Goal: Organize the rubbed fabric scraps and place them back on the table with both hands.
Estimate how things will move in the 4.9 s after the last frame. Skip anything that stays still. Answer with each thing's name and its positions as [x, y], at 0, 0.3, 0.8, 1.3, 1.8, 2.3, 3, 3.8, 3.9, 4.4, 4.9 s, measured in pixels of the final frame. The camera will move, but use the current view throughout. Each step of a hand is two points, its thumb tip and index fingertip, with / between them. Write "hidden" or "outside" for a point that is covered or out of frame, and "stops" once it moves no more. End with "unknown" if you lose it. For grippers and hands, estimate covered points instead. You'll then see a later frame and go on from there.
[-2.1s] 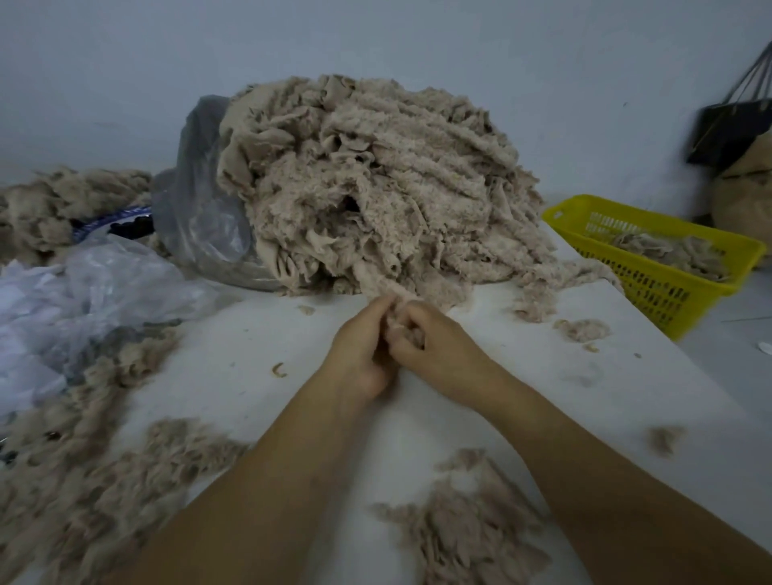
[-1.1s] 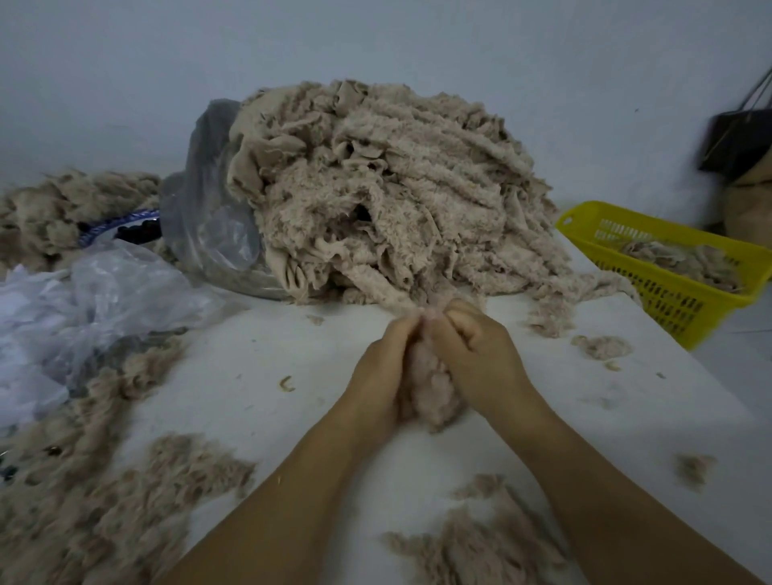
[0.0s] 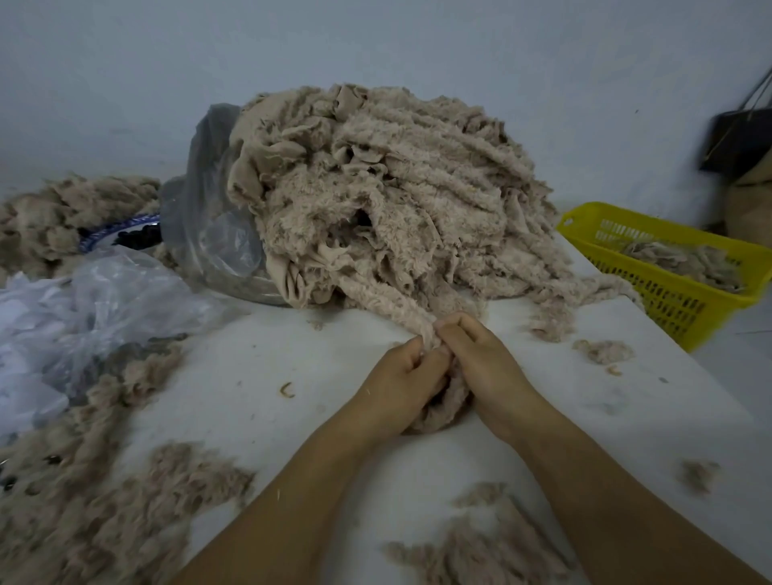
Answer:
fuzzy beige fabric scrap: [444, 388] [413, 374] [403, 382] [418, 377] [424, 394] [421, 389] [442, 361] [375, 376] [391, 351] [431, 343] [385, 311]
left hand: [446, 344]/[436, 368] [399, 304]/[438, 330] [356, 299]/[378, 306] [385, 298]/[394, 321] [413, 313]/[427, 322] [310, 308]/[310, 309] [409, 320]/[419, 332] [345, 304]/[359, 290] [347, 301]/[361, 293] [417, 324]/[422, 330] [364, 295]/[386, 291]
right hand: [432, 319]/[435, 343] [413, 322]/[427, 343] [408, 350]/[440, 362] [432, 339]/[455, 356] [410, 326]/[412, 354] [416, 337]/[448, 379] [486, 296]/[487, 304] [383, 387]/[403, 408] [418, 344]/[410, 348] [471, 295]/[464, 327] [446, 310]/[416, 336]

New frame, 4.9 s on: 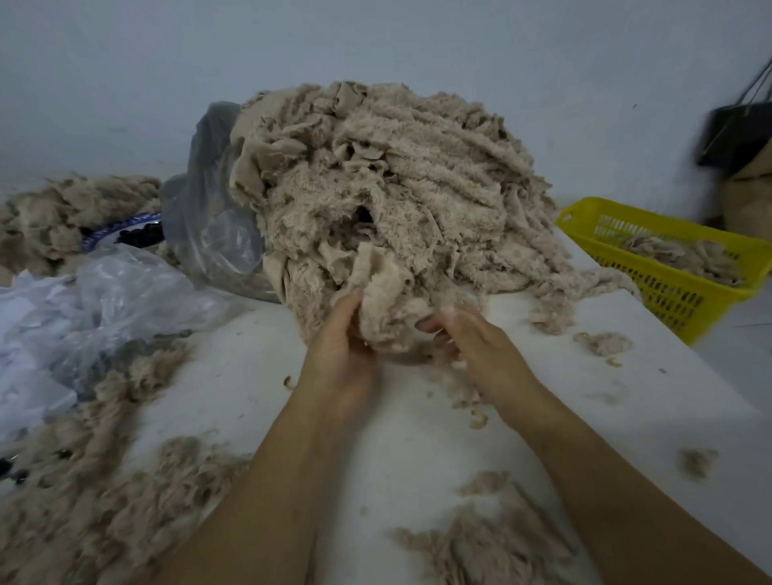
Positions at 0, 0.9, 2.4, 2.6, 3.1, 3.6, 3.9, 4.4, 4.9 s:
long beige fabric strip with smooth backing: [308, 299] [313, 294] [395, 336] [417, 344] [410, 330] [409, 342] [352, 315] [417, 335] [424, 340]
left hand: [368, 289]/[389, 285] [337, 315]/[298, 299] [349, 300]/[364, 297] [409, 309]/[426, 315] [406, 312]/[420, 303] [405, 317]/[411, 321] [351, 307]/[351, 303] [423, 314]/[427, 299] [395, 296]/[419, 304]
right hand: [449, 302]/[419, 328] [520, 280]/[483, 298] [496, 304]/[483, 305] [483, 311]/[472, 297] [456, 310]/[452, 334] [446, 298]/[476, 338] [507, 288]/[519, 326] [429, 315]/[424, 343] [464, 293]/[450, 310]

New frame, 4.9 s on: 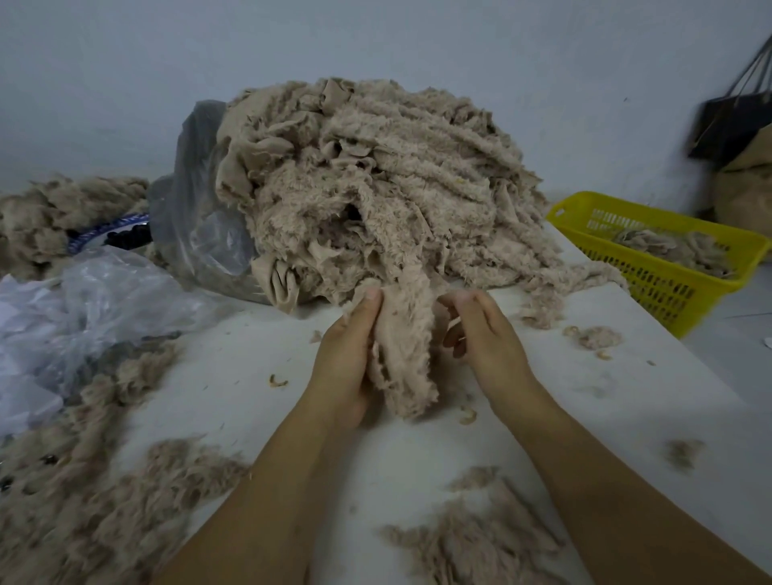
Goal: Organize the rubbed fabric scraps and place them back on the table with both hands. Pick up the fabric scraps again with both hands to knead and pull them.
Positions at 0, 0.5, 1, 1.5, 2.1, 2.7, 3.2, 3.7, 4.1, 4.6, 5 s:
long beige fabric strip with smooth backing: [405, 338] [423, 339] [371, 311] [374, 318] [384, 302] [426, 307] [440, 322] [432, 342] [435, 355] [367, 339] [382, 334]
left hand: [383, 293]/[408, 301] [389, 296]/[410, 305] [336, 288]/[370, 284] [333, 293]/[367, 287] [357, 301]/[374, 290] [344, 293]/[355, 290] [368, 300]/[385, 291] [395, 299]/[409, 300] [403, 306]/[420, 327] [328, 287]/[356, 282] [351, 289]/[393, 288]
right hand: [452, 289]/[438, 306] [460, 286]/[451, 328] [469, 281]/[453, 298] [454, 292]/[451, 335] [435, 306]/[430, 328] [476, 277]/[460, 300] [454, 292]/[441, 307] [464, 284]/[461, 318] [491, 280]/[468, 297] [415, 337]/[410, 349] [394, 333]/[396, 334]

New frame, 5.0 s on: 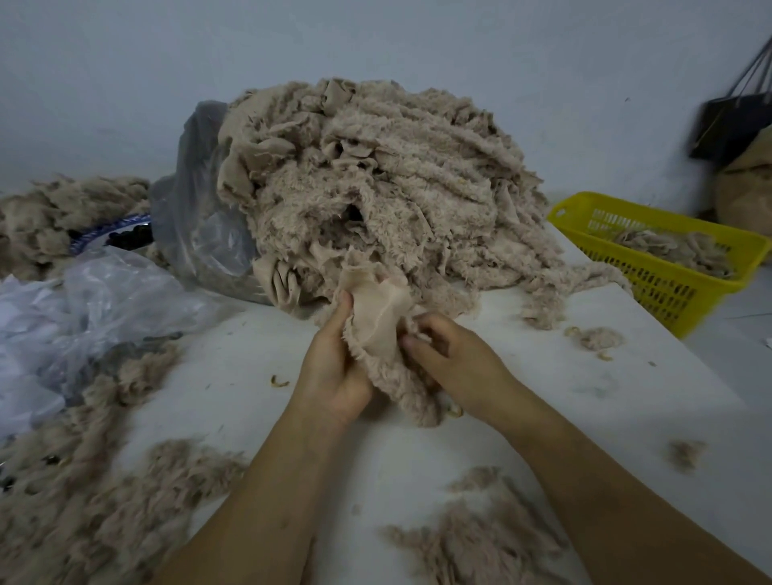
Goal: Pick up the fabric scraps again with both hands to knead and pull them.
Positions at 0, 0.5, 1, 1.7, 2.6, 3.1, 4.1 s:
long beige fabric strip with smooth backing: [384, 335] [421, 315] [365, 308] [478, 283] [637, 300] stops
small beige fabric clump: [450, 298] [450, 298] [450, 298] hidden [464, 310] [453, 348] [390, 337]
left hand: [352, 289]/[394, 289] [430, 304]/[443, 314] [348, 281]/[378, 290] [401, 296]/[432, 323] [451, 318]/[456, 297] [451, 327]/[460, 344] [382, 307]/[398, 302]
right hand: [396, 334]/[397, 335] [443, 299]/[432, 318] [491, 274]/[497, 326] [518, 265]/[489, 263] [486, 295]/[467, 322] [456, 292]/[420, 318] [440, 323]/[420, 314]

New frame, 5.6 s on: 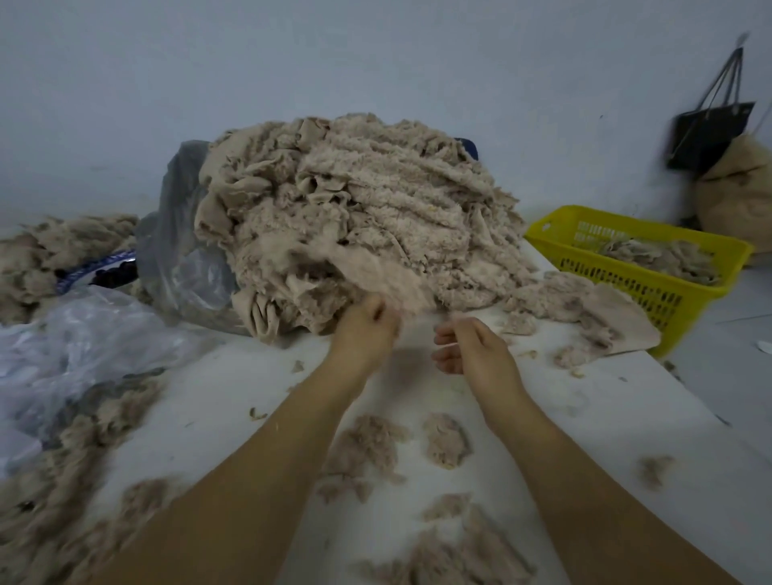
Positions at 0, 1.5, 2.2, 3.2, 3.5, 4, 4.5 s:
ragged beige fabric piece: [356, 271] [385, 349] [392, 336] [367, 359] [393, 342] [383, 366] [400, 352]
left hand: [391, 308]/[390, 323] [372, 332]/[386, 345] [402, 335]/[416, 338] [323, 327]/[346, 319] [388, 339]/[372, 300] [370, 349]/[376, 306] [392, 355]/[401, 349]
right hand: [451, 314]/[433, 328] [451, 300]/[444, 338] [366, 368]/[349, 362] [419, 339]/[402, 353] [400, 335]/[389, 343] [379, 339]/[372, 339] [437, 312]/[424, 330]

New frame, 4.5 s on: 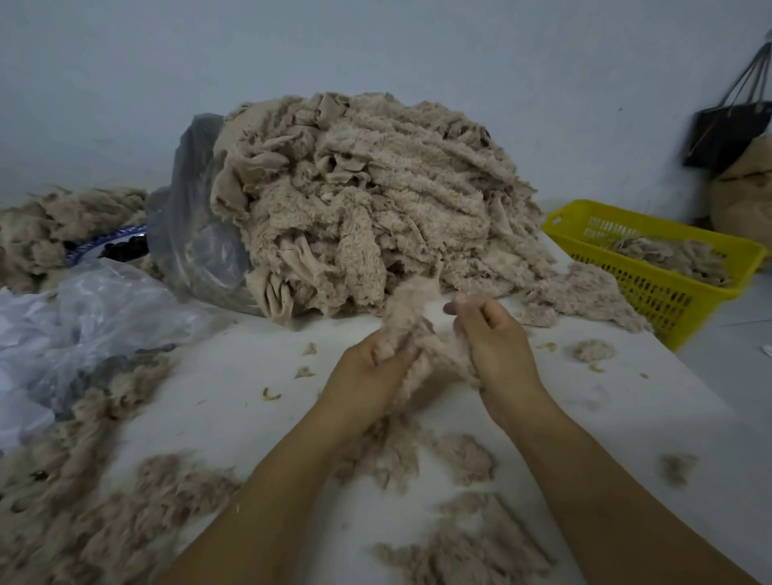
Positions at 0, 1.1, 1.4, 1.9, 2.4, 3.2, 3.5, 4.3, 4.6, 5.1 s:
fuzzy beige fabric strip: [361, 256] [361, 256] [365, 249] [451, 316] [393, 350] [410, 340] [411, 336] [370, 329] [361, 354] [395, 339]
left hand: [412, 340]/[421, 334] [364, 270]/[369, 276] [367, 267]/[370, 270] [457, 359]/[448, 385] [364, 309]/[369, 319] [374, 318]/[401, 315] [402, 318]/[396, 331] [349, 301]/[361, 285] [335, 302]/[377, 307] [337, 289]/[363, 297]
right hand: [459, 298]/[445, 316] [502, 290]/[468, 302] [473, 302]/[453, 322] [452, 305]/[440, 309] [410, 337]/[407, 367] [448, 318]/[437, 338] [423, 324]/[410, 340] [478, 302]/[456, 296] [393, 339]/[374, 333] [450, 301]/[439, 309]

